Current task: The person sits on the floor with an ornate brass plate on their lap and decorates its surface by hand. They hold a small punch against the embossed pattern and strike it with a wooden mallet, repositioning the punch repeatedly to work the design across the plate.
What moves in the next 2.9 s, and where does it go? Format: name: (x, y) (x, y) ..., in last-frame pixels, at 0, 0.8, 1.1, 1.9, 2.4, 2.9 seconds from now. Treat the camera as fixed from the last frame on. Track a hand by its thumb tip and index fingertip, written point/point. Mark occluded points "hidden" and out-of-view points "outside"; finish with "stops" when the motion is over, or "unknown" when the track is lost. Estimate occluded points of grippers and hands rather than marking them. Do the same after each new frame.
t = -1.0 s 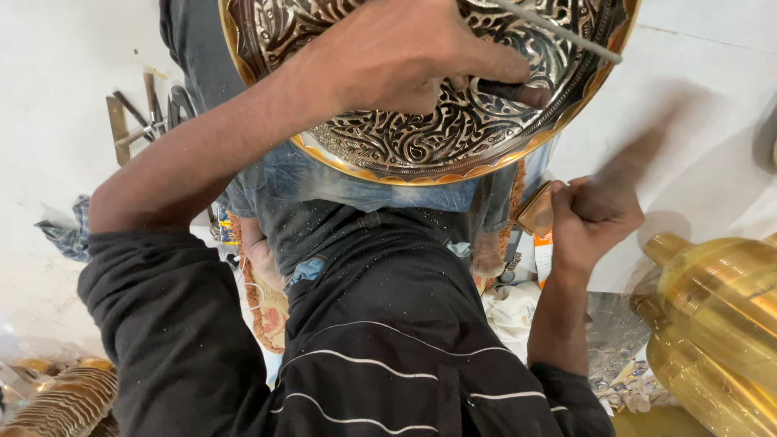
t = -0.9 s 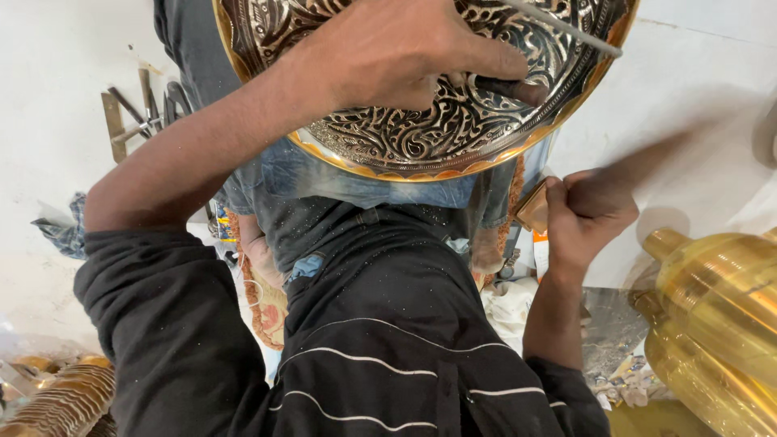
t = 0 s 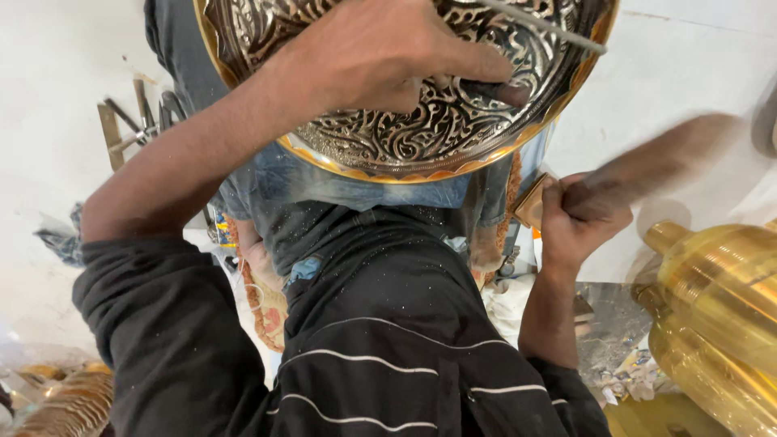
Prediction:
wooden mallet: (652, 165) (620, 163) (631, 204) (579, 148) (585, 150) (560, 152)
right hand: (551, 175)/(564, 190) (545, 180)/(566, 193) (536, 186)/(559, 196) (540, 182)/(559, 193) (539, 176)/(555, 192) (546, 188)/(559, 201)

